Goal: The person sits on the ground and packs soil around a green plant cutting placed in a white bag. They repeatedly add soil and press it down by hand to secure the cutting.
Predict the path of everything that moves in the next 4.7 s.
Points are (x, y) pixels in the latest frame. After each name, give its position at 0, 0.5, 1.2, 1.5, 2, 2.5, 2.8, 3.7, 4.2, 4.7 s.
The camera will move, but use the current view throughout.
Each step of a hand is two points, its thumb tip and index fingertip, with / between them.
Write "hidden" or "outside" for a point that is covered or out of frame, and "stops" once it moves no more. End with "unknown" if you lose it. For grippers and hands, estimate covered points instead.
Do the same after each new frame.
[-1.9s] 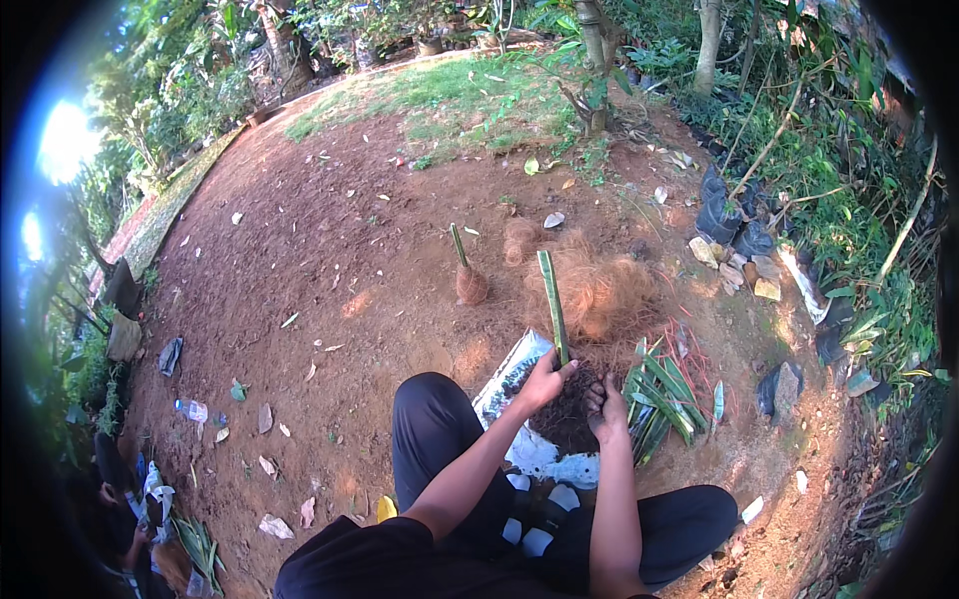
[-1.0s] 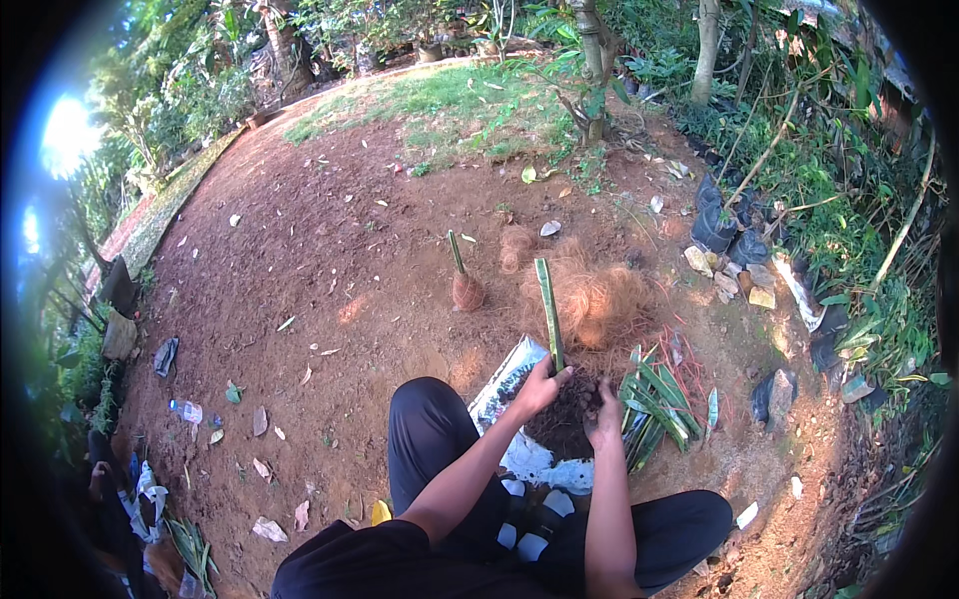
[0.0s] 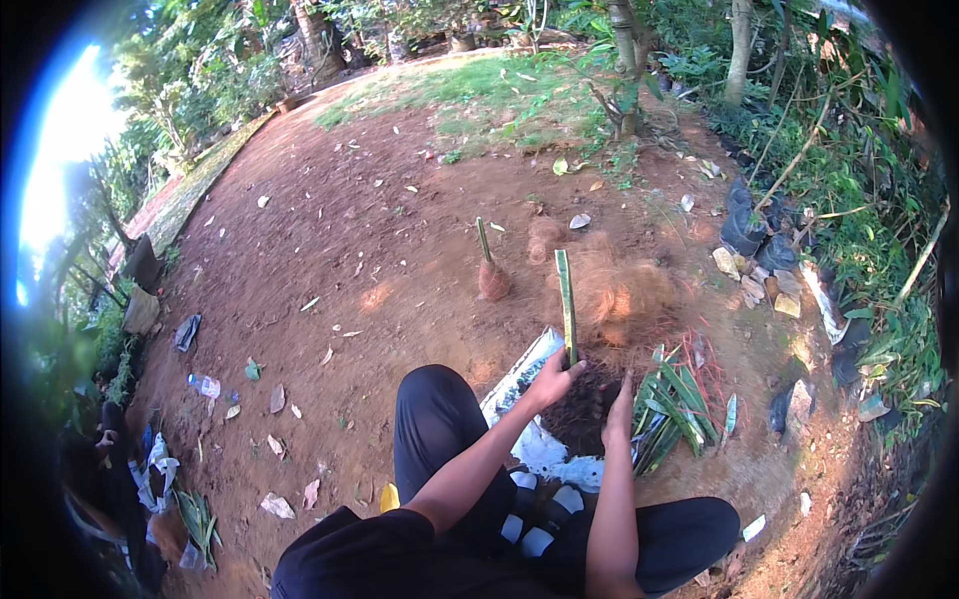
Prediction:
green snake plant leaf cutting: (568, 308) (543, 298) (524, 305) (523, 300) (536, 306) (538, 307) (543, 309) (566, 313) (565, 309) (574, 310)
clump of dark soil: (610, 400) (598, 401) (585, 391) (583, 393) (593, 387) (606, 395) (598, 382) (620, 407) (614, 393) (612, 403)
left hand: (584, 364)/(579, 360) (567, 356)/(563, 352) (542, 347)/(526, 376) (540, 349)/(528, 372) (550, 354)/(536, 374) (550, 354)/(539, 370) (555, 353)/(545, 368) (575, 353)/(561, 377) (581, 360)/(569, 371) (587, 374)/(580, 357)
right hand: (628, 372)/(609, 387) (609, 378)/(599, 386) (593, 367)/(584, 366) (587, 370)/(581, 363) (608, 367)/(594, 368) (625, 372)/(613, 369) (616, 367)/(605, 365) (652, 380)/(631, 405) (631, 379)/(622, 378) (631, 374)/(620, 379)

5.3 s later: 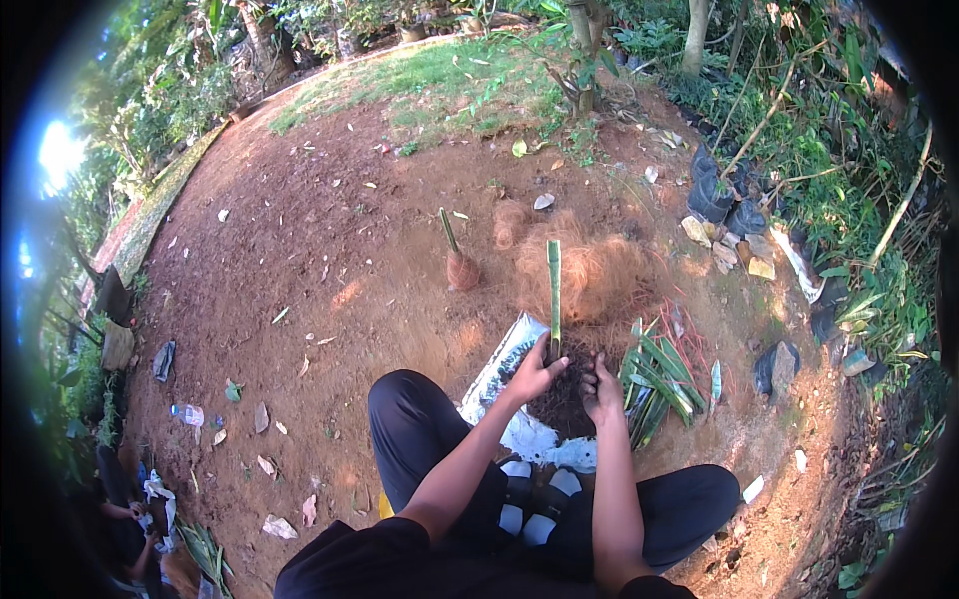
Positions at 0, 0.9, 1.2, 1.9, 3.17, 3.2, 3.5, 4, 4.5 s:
green snake plant leaf cutting: (554, 298) (546, 300) (554, 296) (548, 289) (555, 309) (556, 309) (552, 302) (540, 297) (508, 295)
clump of dark soil: (590, 383) (611, 383) (596, 370) (599, 376) (592, 385) (591, 386) (599, 386) (589, 372) (582, 382)
left hand: (568, 361)/(549, 333) (571, 358)/(561, 339) (567, 352)/(553, 330) (558, 345)/(543, 338) (556, 345)/(552, 363) (558, 349)/(552, 366) (563, 348)/(553, 363) (550, 337)/(546, 357) (532, 326)/(530, 350)
right hand: (606, 353)/(593, 356) (632, 357)/(622, 378) (611, 356)/(602, 352) (620, 353)/(607, 357) (605, 356)/(597, 356) (604, 357)/(596, 357) (625, 359)/(610, 378) (605, 357)/(596, 356) (586, 360)/(580, 356)

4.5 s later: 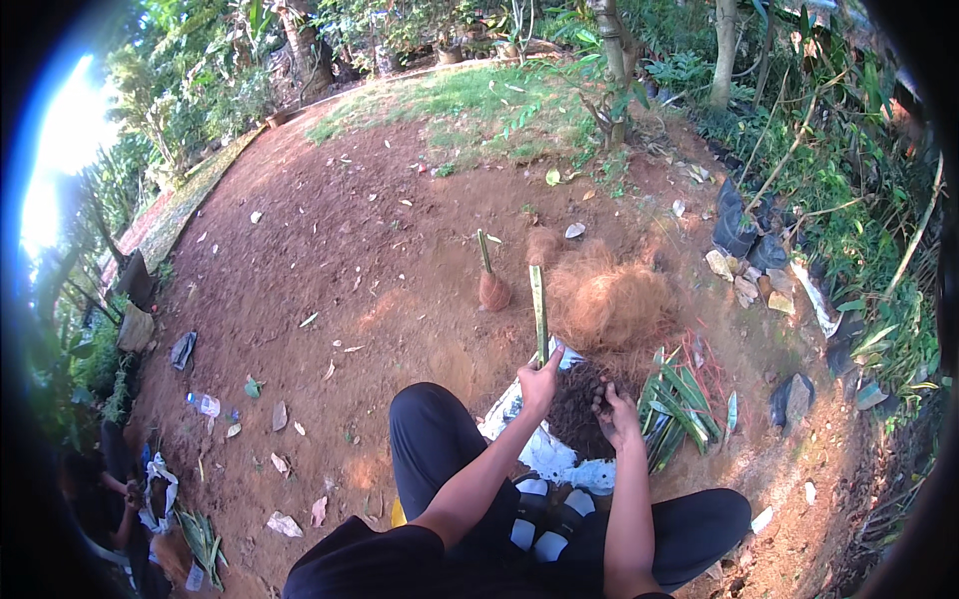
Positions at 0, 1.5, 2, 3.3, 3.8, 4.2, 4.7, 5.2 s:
green snake plant leaf cutting: (539, 316) (568, 316) (533, 311) (552, 321) (555, 317) (608, 342) (572, 322) (542, 313)
clump of dark soil: (604, 404) (586, 370) (584, 367) (582, 404) (587, 402) (597, 393) (593, 394) (582, 386)
left hand: (561, 348)/(557, 370) (589, 370)/(588, 355) (571, 356)/(576, 348) (580, 355)/(576, 365) (575, 351)/(573, 365) (602, 380)/(589, 374) (573, 362)/(578, 376) (542, 339)/(560, 365)
right hand: (610, 383)/(604, 379) (602, 379)/(600, 357) (605, 375)/(620, 355) (588, 388)/(581, 383) (598, 387)/(592, 383) (620, 375)/(596, 382) (622, 374)/(604, 395) (567, 386)/(588, 376)

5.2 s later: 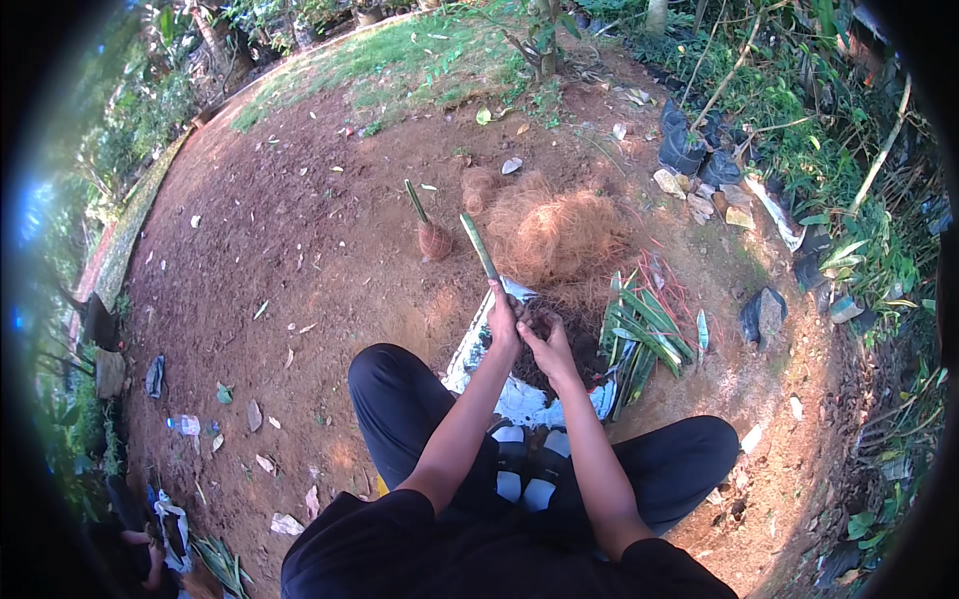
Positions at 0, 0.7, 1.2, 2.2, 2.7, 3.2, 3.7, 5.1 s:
green snake plant leaf cutting: (482, 255) (487, 258) (469, 258) (481, 241) (496, 248) (521, 259) (542, 267) (527, 261)
left hand: (487, 281)/(511, 305) (503, 285)/(517, 313) (495, 276)/(501, 303) (499, 278)/(501, 301) (517, 285)/(514, 306) (542, 303)/(529, 315) (557, 321)/(540, 325) (551, 310)/(537, 317)
right hand: (521, 326)/(542, 312) (525, 331)/(550, 311) (589, 327)/(589, 324) (586, 362)/(594, 334) (584, 361)/(599, 334) (572, 334)/(585, 321) (577, 322)/(572, 316) (577, 311)/(570, 312)

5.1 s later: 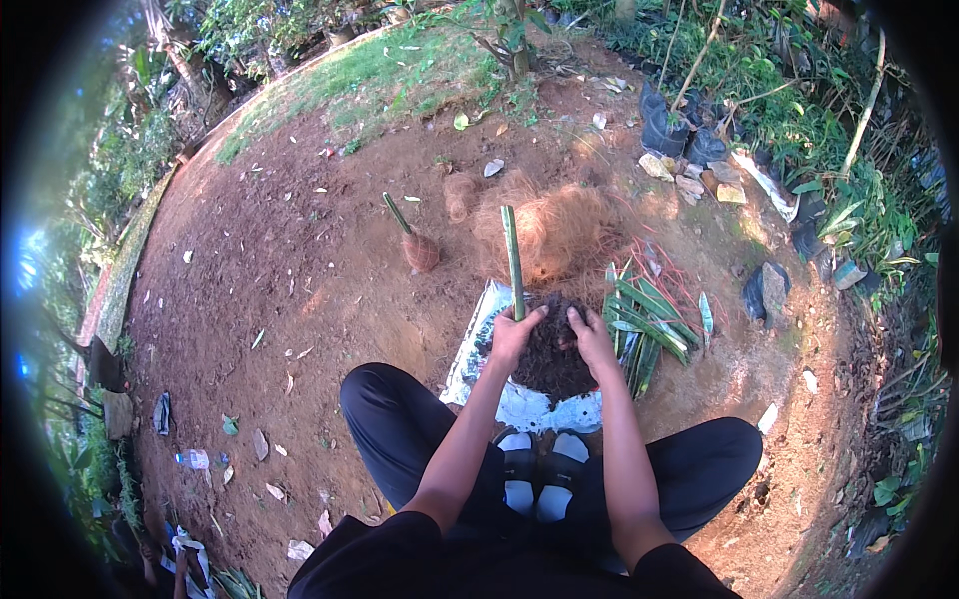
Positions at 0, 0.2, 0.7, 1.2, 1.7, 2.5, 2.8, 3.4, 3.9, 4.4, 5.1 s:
green snake plant leaf cutting: (514, 262) (502, 263) (505, 264) (511, 271) (520, 273) (509, 267) (499, 267) (492, 269) (524, 237) (521, 241) (491, 238)
left hand: (544, 310)/(531, 319) (534, 308)/(523, 316) (539, 310)/(521, 318) (541, 313)/(530, 320) (545, 317)/(537, 321) (543, 310)/(529, 316) (537, 307)/(522, 312) (534, 307)/(520, 316) (549, 298)/(534, 294) (555, 303)/(537, 302) (538, 289)/(519, 298)
right hand: (571, 308)/(564, 309) (578, 309)/(573, 312) (563, 343)/(577, 331) (551, 335)/(568, 307) (562, 326)/(563, 320) (561, 317)/(564, 325) (579, 307)/(582, 303) (561, 318)/(562, 316) (560, 289)/(560, 276) (585, 292)/(581, 290) (569, 299)/(570, 293)

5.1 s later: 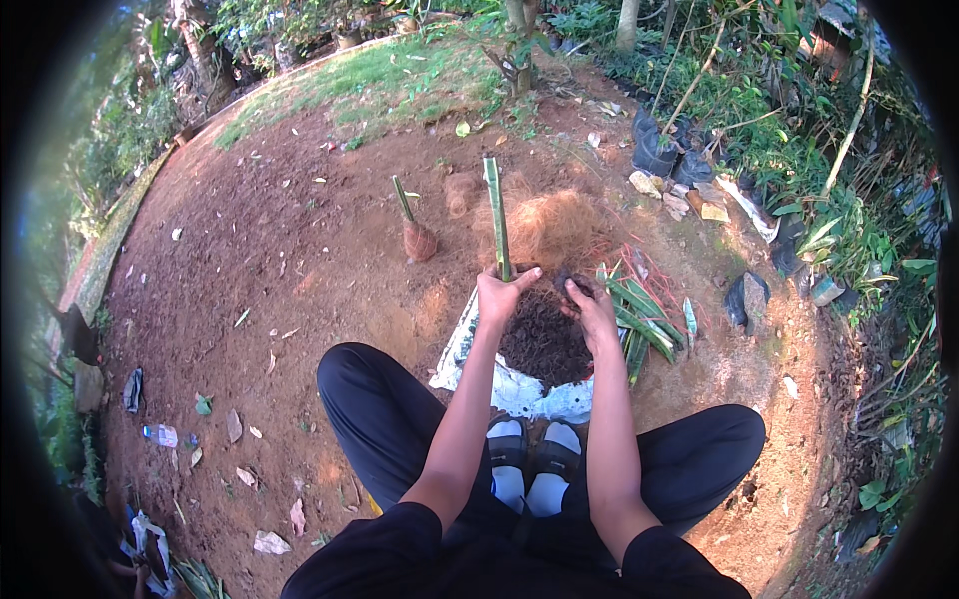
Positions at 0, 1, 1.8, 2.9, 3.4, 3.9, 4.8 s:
green snake plant leaf cutting: (499, 219) (513, 230) (514, 235) (489, 252) (500, 240) (520, 231) (549, 250)
clump of dark soil: (572, 286) (568, 298) (573, 296) (571, 302) (569, 306) (577, 312) (583, 319)
left hand: (540, 269)/(521, 278) (543, 282)/(525, 288) (546, 285)/(525, 289) (529, 282)/(520, 288) (531, 275)/(520, 289) (546, 277)/(534, 289) (572, 301)/(557, 310)
right hand: (568, 281)/(568, 279) (558, 289)/(557, 287) (570, 289)/(569, 286) (564, 291)/(560, 287) (573, 289)/(564, 288) (584, 291)/(575, 289) (588, 300)/(582, 298)

